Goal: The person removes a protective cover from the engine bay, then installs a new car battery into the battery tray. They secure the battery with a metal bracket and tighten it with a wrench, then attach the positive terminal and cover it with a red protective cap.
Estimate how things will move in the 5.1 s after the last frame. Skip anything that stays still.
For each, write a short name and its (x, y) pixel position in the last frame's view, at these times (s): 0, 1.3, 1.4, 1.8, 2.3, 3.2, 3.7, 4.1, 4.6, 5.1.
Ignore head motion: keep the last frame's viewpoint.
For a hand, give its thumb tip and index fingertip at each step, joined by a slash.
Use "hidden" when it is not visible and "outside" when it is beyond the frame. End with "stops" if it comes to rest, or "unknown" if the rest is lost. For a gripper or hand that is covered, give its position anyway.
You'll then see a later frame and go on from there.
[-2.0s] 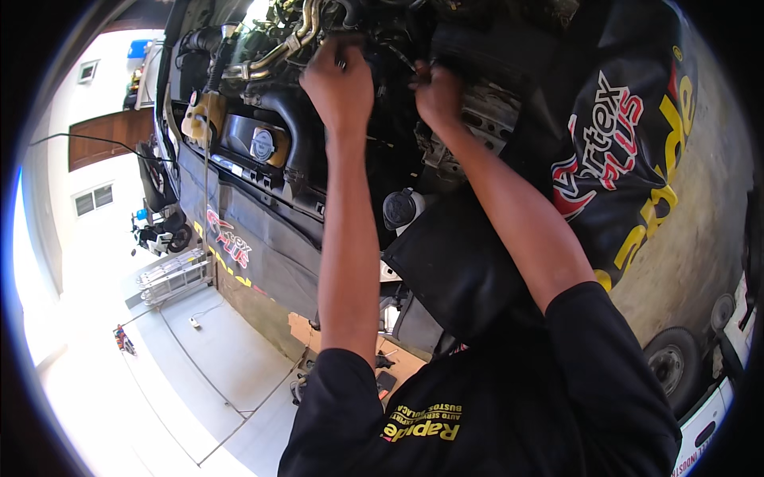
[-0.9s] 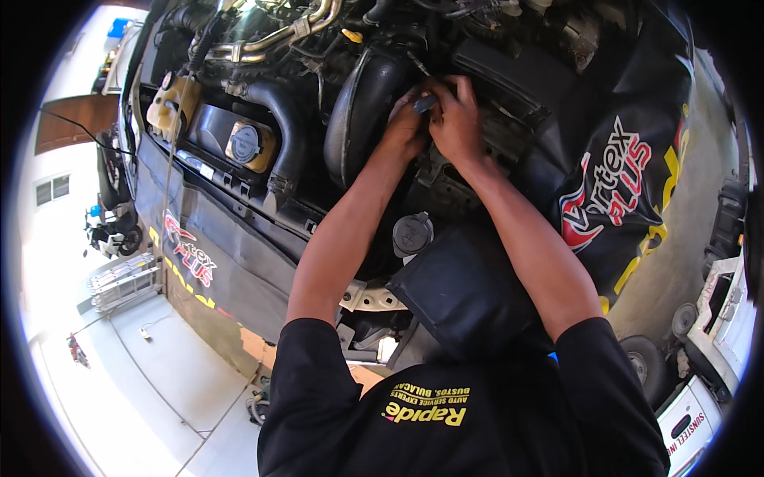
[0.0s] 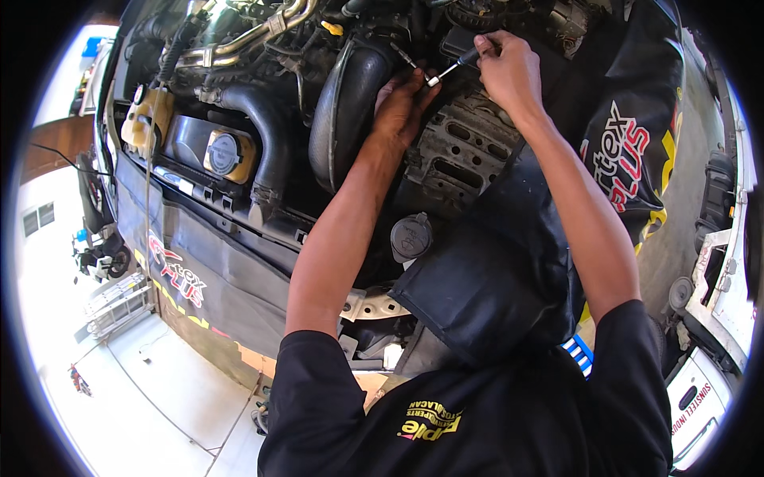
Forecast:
ratchet wrench with black handle and socket extension: (450, 69) (442, 74) (409, 67) (401, 67) (411, 76) (415, 74) (444, 72) (432, 78) (407, 66) (406, 67)
left hand: (420, 72)/(422, 67) (419, 69)/(424, 64) (415, 72)/(420, 67) (398, 75)/(403, 66) (402, 74)/(408, 63) (412, 74)/(416, 69) (414, 70)/(416, 67) (412, 70)/(414, 67) (414, 75)/(419, 69) (410, 76)/(412, 68)
right hand: (476, 43)/(480, 50) (465, 43)/(467, 47) (394, 115)/(406, 104) (394, 103)/(402, 90) (399, 112)/(402, 97) (430, 59)/(436, 51) (467, 39)/(468, 45) (449, 48)/(453, 45) (418, 82)/(427, 75) (399, 112)/(404, 101)

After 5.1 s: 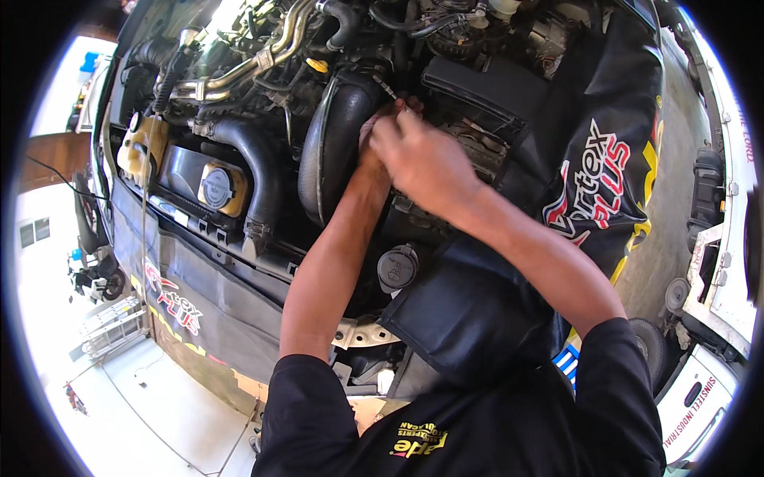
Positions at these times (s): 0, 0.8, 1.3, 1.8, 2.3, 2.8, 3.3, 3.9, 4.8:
ratchet wrench with black handle and socket extension: (394, 97) (394, 96) (426, 98) (408, 103) (432, 99) (412, 103) (432, 97) (421, 101) (415, 102)
right hand: (388, 142)/(392, 131) (388, 141)/(397, 129) (445, 67)/(439, 71) (408, 102)/(415, 97) (458, 63)/(453, 67) (413, 96)/(420, 92) (455, 62)/(455, 65) (438, 73)/(437, 77) (415, 87)/(416, 78)

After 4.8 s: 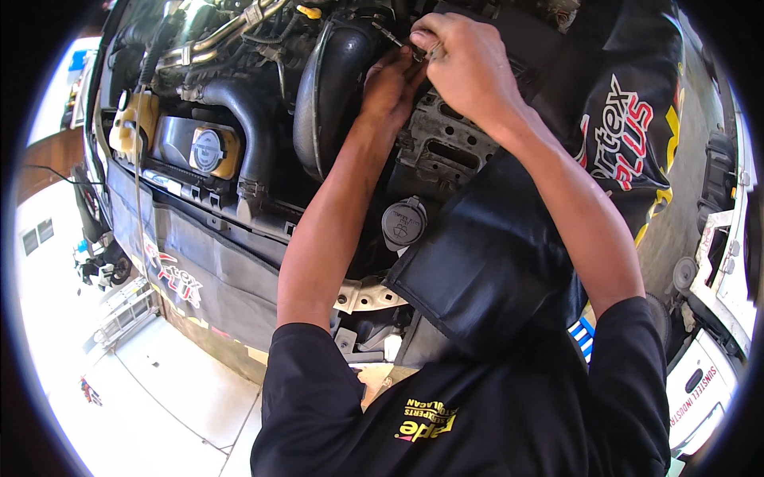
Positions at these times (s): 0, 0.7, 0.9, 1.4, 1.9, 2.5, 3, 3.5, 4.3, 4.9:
ratchet wrench with black handle and socket extension: (417, 51) (428, 46) (396, 47) (424, 52) (427, 50) (389, 38) (403, 47) (414, 44) (584, 437) hidden
left hand: (408, 51)/(414, 44) (408, 54)/(413, 49) (413, 65)/(416, 55) (410, 49)/(416, 47) (411, 51)/(415, 50) (410, 52)/(417, 50) (410, 51)/(415, 44) (416, 62)/(425, 59) (527, 322)/(566, 287) (538, 302)/(553, 291)
right hand: (416, 31)/(416, 24) (455, 12)/(449, 12) (393, 68)/(399, 64) (433, 31)/(428, 26) (452, 25)/(439, 19) (422, 74)/(418, 58) (435, 61)/(424, 58) (419, 92)/(410, 78) (576, 441)/(576, 440) (613, 387)/(617, 385)

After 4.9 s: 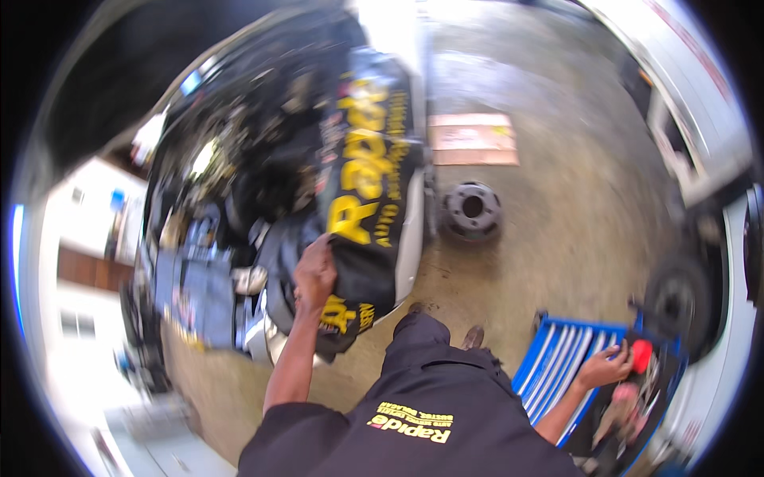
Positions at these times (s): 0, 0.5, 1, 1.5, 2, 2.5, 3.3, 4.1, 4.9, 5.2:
left hand: (326, 252)/(326, 239) (282, 240)/(282, 238) (269, 307)/(263, 317) (265, 316)/(267, 322) (269, 320)/(270, 324) (271, 320)/(273, 325) (263, 294)/(265, 321) stops
right hand: (619, 345)/(626, 341) (302, 149)/(297, 148) (253, 146)/(262, 141) (258, 154)/(264, 150) (258, 157)/(265, 150) (257, 156)/(266, 149) stops

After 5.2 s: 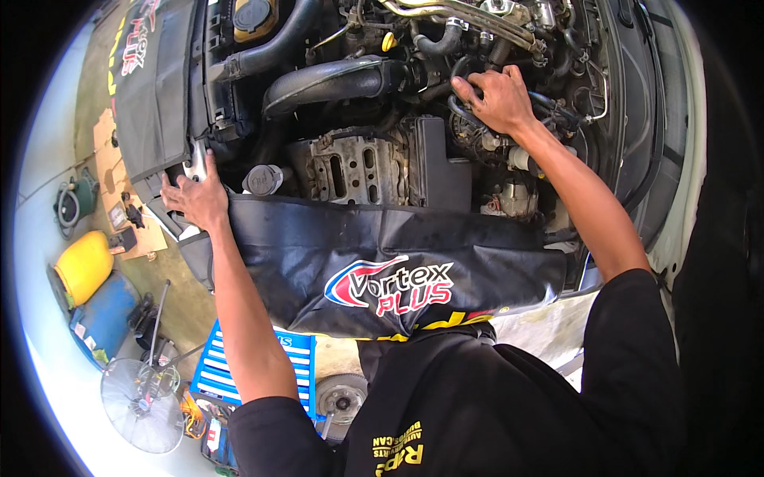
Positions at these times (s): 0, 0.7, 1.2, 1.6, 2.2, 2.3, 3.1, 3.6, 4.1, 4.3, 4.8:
right hand: (453, 86)/(475, 90) (450, 87)/(471, 87) (450, 91)/(468, 91) (455, 88)/(469, 87) (457, 80)/(474, 89) (463, 79)/(473, 86) (470, 74)/(477, 78) (452, 85)/(470, 98) (457, 82)/(472, 92) (455, 89)/(473, 97) (458, 84)/(476, 96)

